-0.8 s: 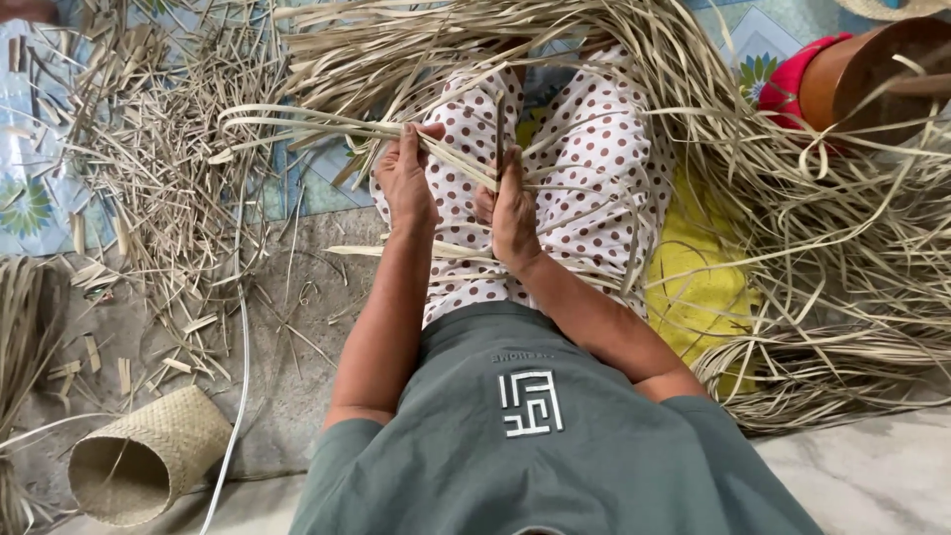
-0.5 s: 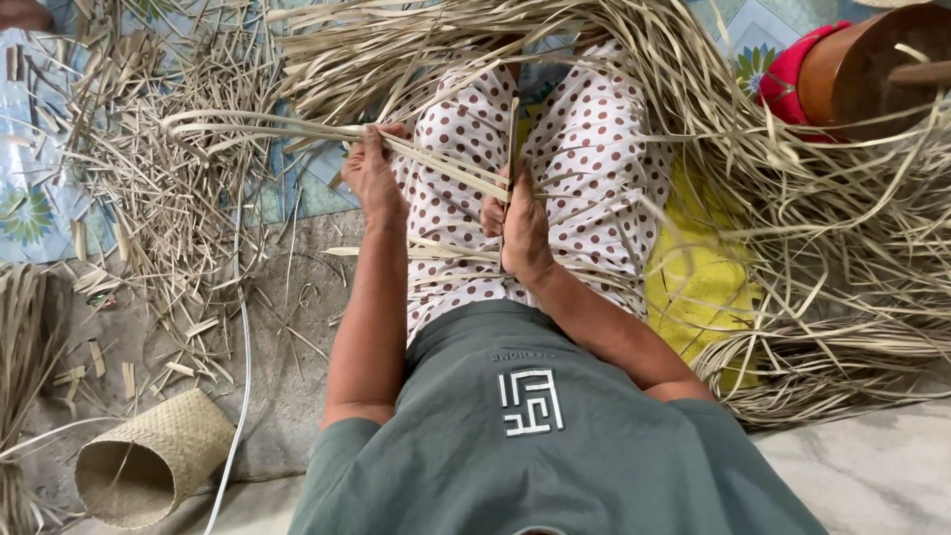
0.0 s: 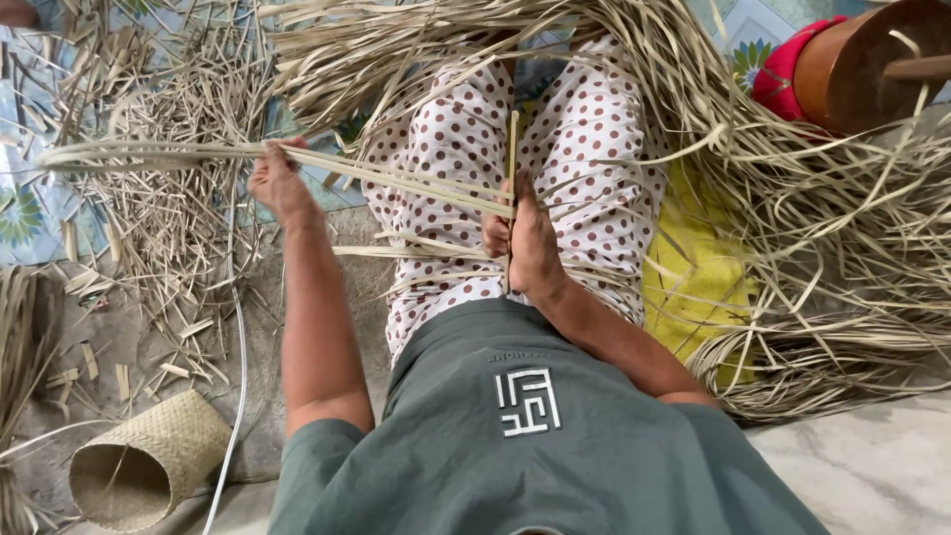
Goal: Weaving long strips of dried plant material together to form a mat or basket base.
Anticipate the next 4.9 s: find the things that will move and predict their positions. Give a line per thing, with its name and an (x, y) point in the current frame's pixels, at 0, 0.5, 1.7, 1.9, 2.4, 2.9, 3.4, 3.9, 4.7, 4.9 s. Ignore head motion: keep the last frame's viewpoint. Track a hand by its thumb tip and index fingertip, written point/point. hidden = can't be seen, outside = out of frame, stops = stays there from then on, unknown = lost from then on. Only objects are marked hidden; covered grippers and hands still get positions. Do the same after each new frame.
small bunch of dried leaf strips: (371, 174) (483, 136) (451, 164) (444, 171) (507, 151) (505, 153) (463, 178) (429, 183) (335, 197) (326, 206)
flat bamboo scraper stick: (511, 186) (525, 127) (491, 167) (496, 182) (534, 142) (518, 138) (486, 168) (499, 187) (542, 172) (552, 169)
left hand: (268, 143)/(284, 144) (421, 132)/(460, 121) (394, 124)/(421, 130) (364, 125)/(390, 129) (383, 142)/(441, 123) (449, 158)/(481, 149) (413, 139)/(434, 146) (312, 143)/(328, 148) (93, 203)/(104, 194) (63, 226)/(79, 226)
right hand: (533, 169)/(507, 211) (544, 114)/(508, 149) (514, 152)/(484, 214) (514, 159)/(492, 217) (562, 127)/(518, 171) (525, 142)/(496, 150) (493, 168)/(479, 190) (519, 161)/(495, 209) (555, 148)/(543, 190) (563, 151)/(556, 190)

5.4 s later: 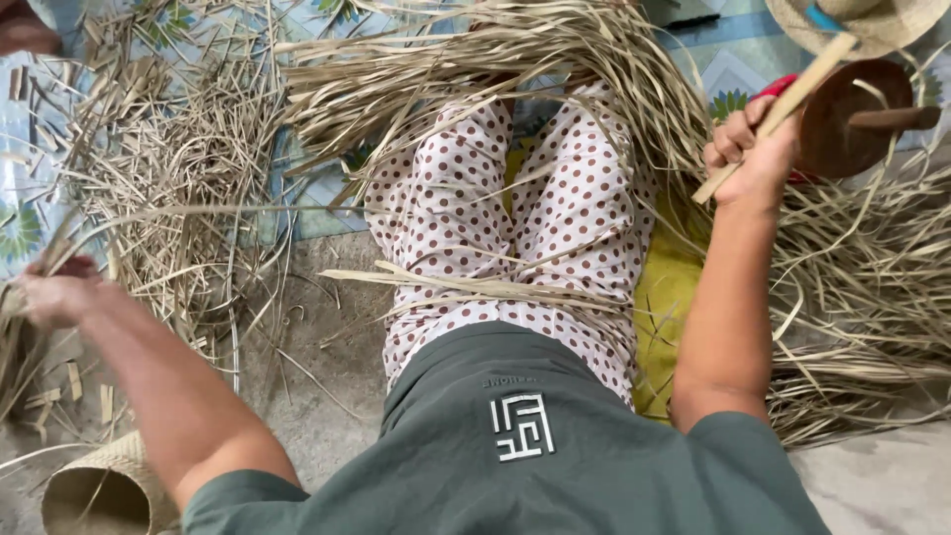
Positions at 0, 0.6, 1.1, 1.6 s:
small bunch of dried leaf strips: (126, 220) (387, 208) (413, 82) hidden
flat bamboo scraper stick: (776, 117) (431, 200) hidden hidden
left hand: (25, 277)/(30, 261) (338, 189)/(367, 183) (186, 170)/(199, 166) (465, 163)/(477, 163)
right hand: (804, 101)/(757, 124) (398, 184)/(394, 210) (795, 19)/(817, 29) (911, 236)/(877, 230)

